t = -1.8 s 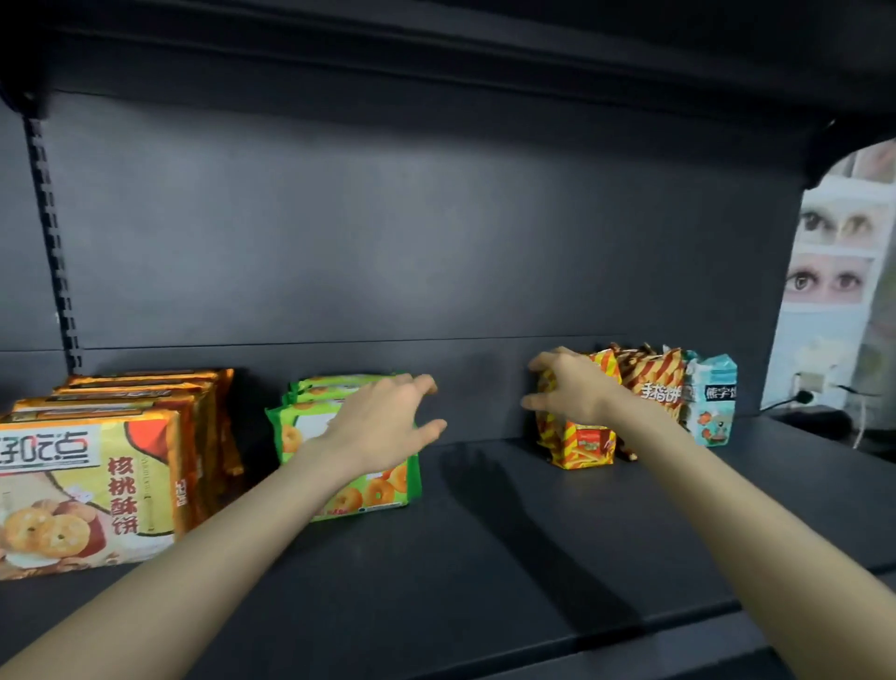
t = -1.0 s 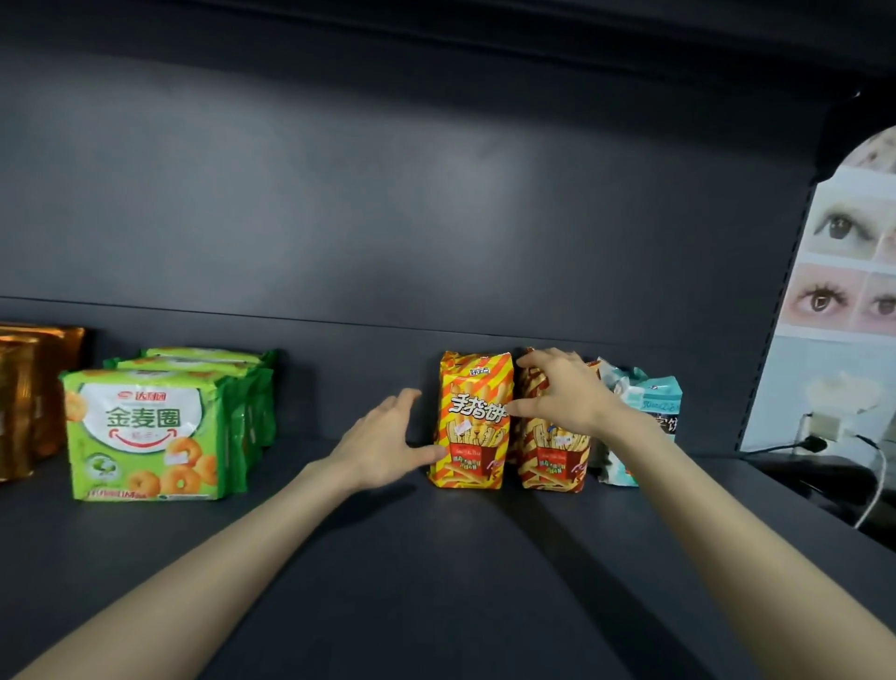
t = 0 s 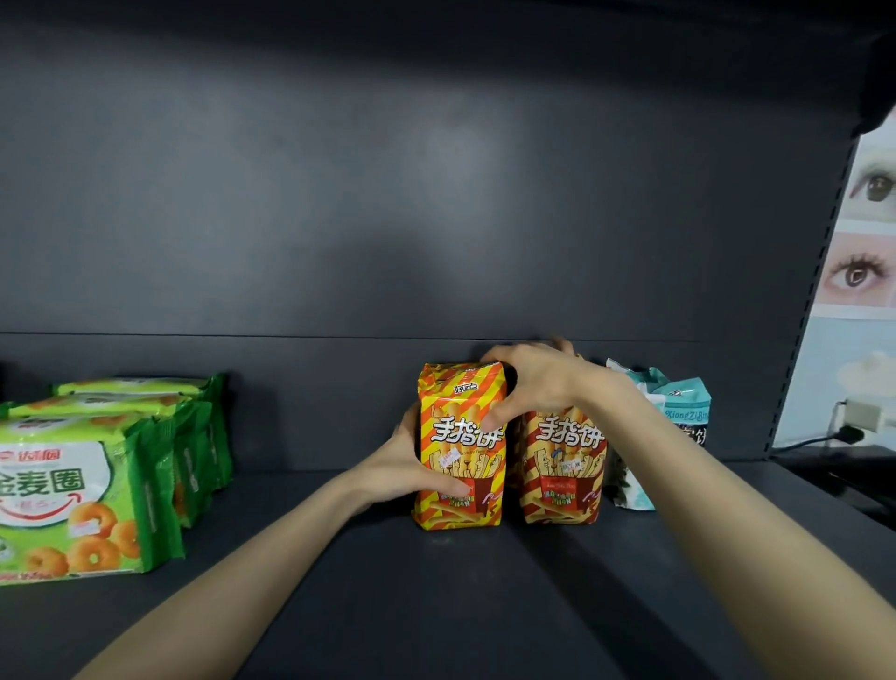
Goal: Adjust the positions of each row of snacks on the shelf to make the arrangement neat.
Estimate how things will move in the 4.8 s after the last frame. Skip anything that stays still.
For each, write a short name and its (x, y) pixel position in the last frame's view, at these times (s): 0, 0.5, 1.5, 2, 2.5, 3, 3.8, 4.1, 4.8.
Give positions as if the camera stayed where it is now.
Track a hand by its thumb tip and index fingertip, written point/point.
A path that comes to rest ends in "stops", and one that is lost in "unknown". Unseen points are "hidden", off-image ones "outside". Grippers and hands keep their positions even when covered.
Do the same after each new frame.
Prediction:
row of yellow striped finger biscuit bags: (461, 444) (424, 449) (327, 447) (325, 447) (321, 448) (318, 447) (314, 448) (311, 449) (307, 448)
left hand: (473, 494)/(437, 401) (429, 487)/(416, 410) (317, 514)/(308, 433) (310, 510)/(302, 432) (308, 507)/(295, 431) (308, 505)/(299, 438) (304, 506)/(297, 440) (302, 507)/(297, 445) (312, 507)/(306, 479)
right hand: (477, 420)/(478, 358) (433, 419)/(439, 372) (313, 428)/(342, 392) (319, 441)/(344, 407) (318, 439)/(336, 408) (312, 441)/(337, 406) (311, 442)/(335, 409) (306, 446)/(330, 411) (402, 475)/(423, 429)

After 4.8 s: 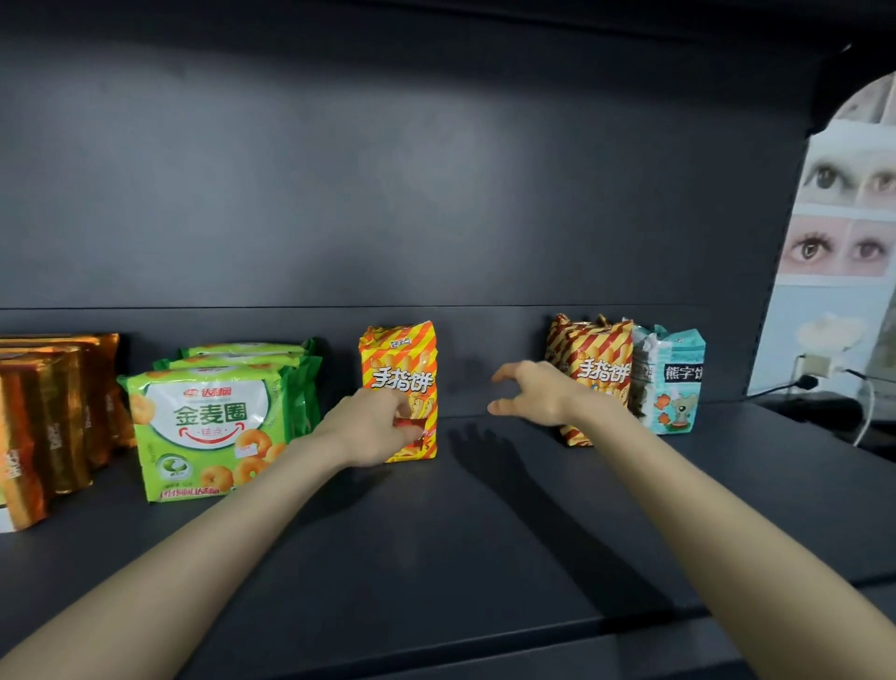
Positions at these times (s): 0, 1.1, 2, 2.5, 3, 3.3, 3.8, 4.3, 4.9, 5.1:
row of brown striped finger biscuit bags: (595, 372) (605, 379) (584, 383) (518, 386) (498, 386) stops
left hand: (425, 425)/(409, 409) (603, 399)/(554, 349) (587, 403)/(565, 354) (524, 409)/(493, 354) (509, 426)/(467, 370) (511, 431)/(467, 375) (503, 442)/(465, 377) (507, 432)/(469, 379) stops
right hand: (487, 401)/(492, 371) (622, 357)/(609, 304) (588, 355)/(571, 328) (521, 360)/(512, 317) (502, 379)/(511, 337) (505, 382)/(503, 357) (509, 380)/(514, 346) (513, 371)/(517, 345) stops

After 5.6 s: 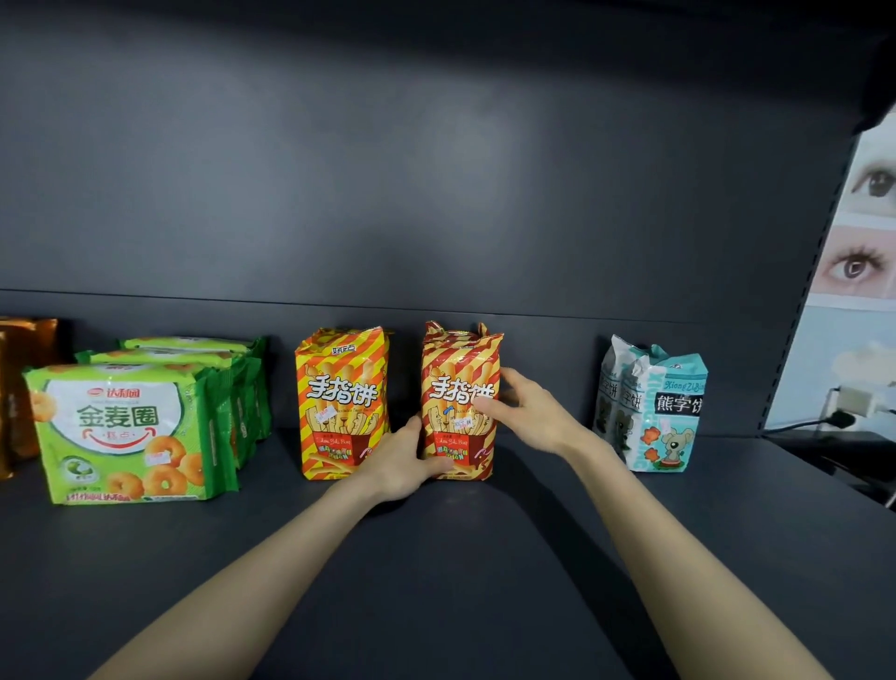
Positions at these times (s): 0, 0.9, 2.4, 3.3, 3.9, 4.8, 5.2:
row of teal bear biscuit bags: (657, 407) (657, 407) (632, 407) (576, 407) (574, 407) (568, 407) (566, 406)
left hand: (457, 456)/(436, 414) (597, 421)/(578, 381) (621, 432)/(603, 384) (572, 445)/(550, 379) (567, 455)/(542, 391) (554, 453)/(535, 397) (548, 452)/(535, 411)
right hand: (474, 397)/(482, 367) (664, 373)/(663, 344) (644, 394)/(633, 364) (582, 390)/(579, 357) (582, 417)/(572, 387) (568, 410)/(557, 385) (576, 425)/(564, 395)

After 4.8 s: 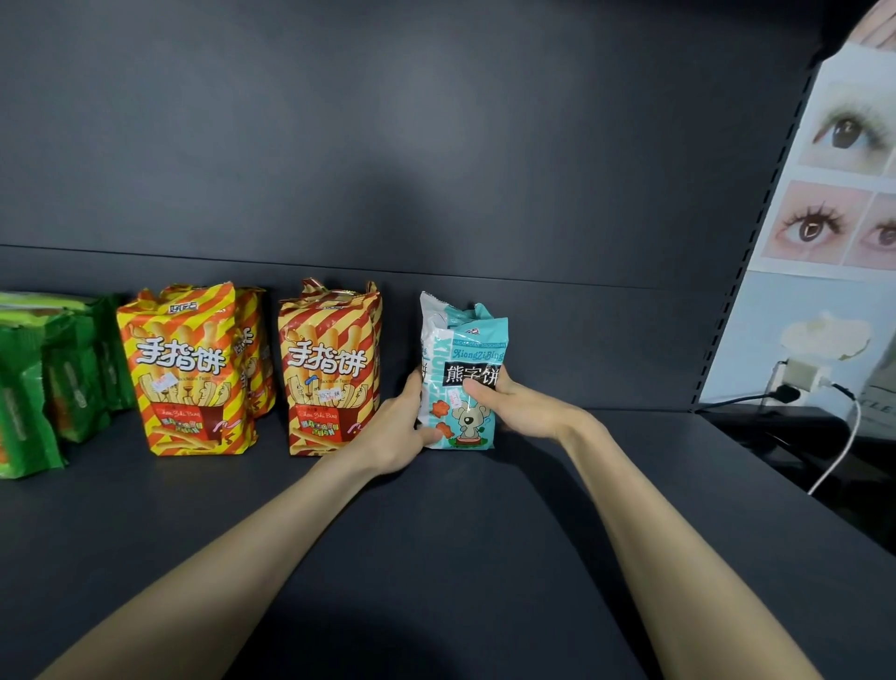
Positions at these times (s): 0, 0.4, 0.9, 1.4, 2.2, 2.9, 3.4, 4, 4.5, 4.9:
left hand: (443, 428)/(432, 366) (438, 426)/(432, 381) (433, 423)/(425, 375) (432, 422)/(425, 371) (372, 438)/(367, 430) (316, 432)/(280, 362) (321, 427)/(303, 356) (311, 427)/(297, 359) (313, 426)/(297, 357) (294, 420)/(290, 380)
right hand: (460, 381)/(460, 353) (468, 397)/(463, 364) (462, 398)/(457, 367) (461, 397)/(459, 367) (466, 434)/(484, 419) (321, 376)/(390, 332) (321, 356)/(349, 333) (322, 350)/(351, 330) (326, 350)/(355, 331) (327, 370)/(358, 334)

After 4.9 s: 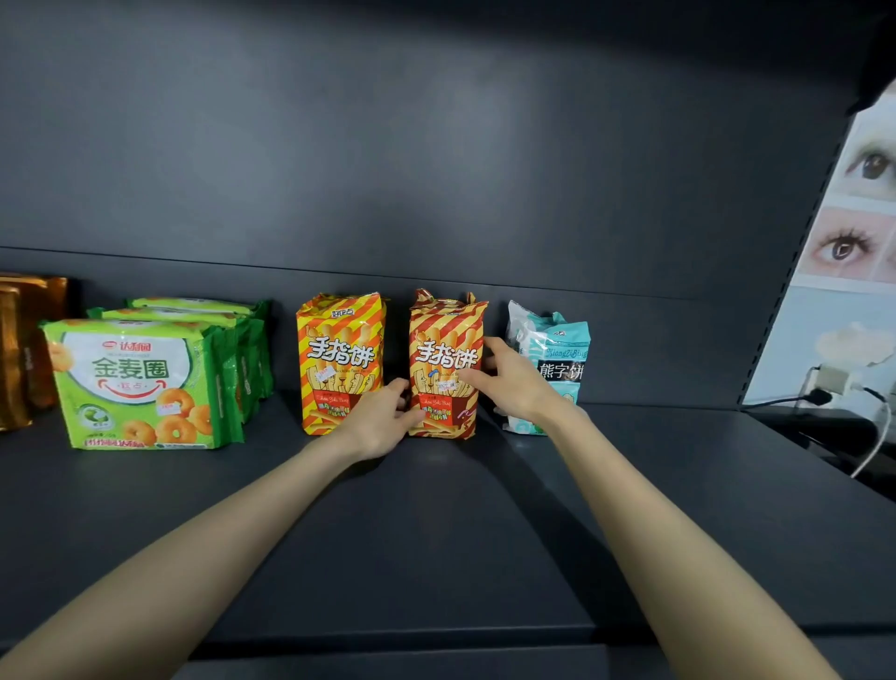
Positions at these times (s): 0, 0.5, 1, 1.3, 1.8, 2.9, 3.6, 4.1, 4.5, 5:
row of green ring biscuit packs: (148, 377) (148, 377) (148, 377) (148, 377) (148, 377) (148, 377) (148, 377) (148, 377) (168, 379) (170, 379)
left hand: (427, 406)/(413, 374) (330, 405)/(312, 381) (328, 407)/(305, 353) (333, 399)/(324, 354) (321, 398)/(314, 357) (315, 394)/(308, 370) (174, 403)/(166, 395) (52, 415)/(39, 366) (87, 404)/(87, 346) (102, 408)/(110, 356)
right hand: (461, 365)/(474, 336) (427, 372)/(438, 342) (345, 354)/(393, 310) (336, 338)/(375, 315) (335, 334)/(358, 324) (340, 340)/(367, 317) (272, 362)/(293, 313) (146, 365)/(208, 314) (132, 362)/(217, 306) (136, 362)/(214, 310)

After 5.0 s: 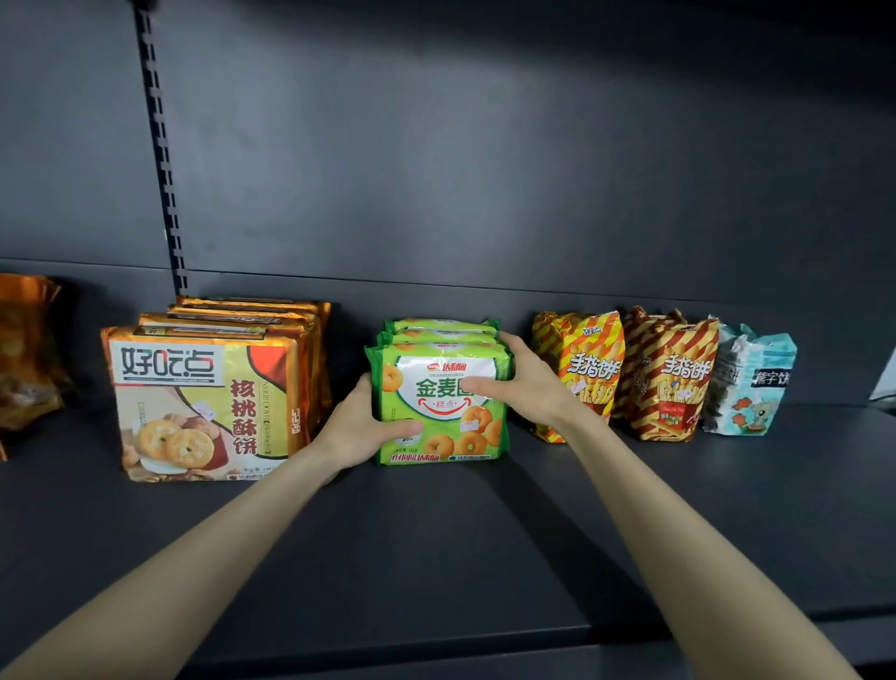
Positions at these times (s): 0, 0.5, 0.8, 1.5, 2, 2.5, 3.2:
left hand: (422, 425)/(396, 376) (428, 442)/(401, 376) (428, 441)/(401, 375) (434, 442)/(397, 375) (433, 445)/(403, 376) (433, 441)/(396, 379) (398, 409)/(376, 373)
right hand: (460, 382)/(490, 331) (464, 385)/(497, 318) (462, 382)/(481, 324) (458, 380)/(478, 324) (460, 379)/(479, 325) (462, 378)/(483, 329) (492, 375)/(494, 327)

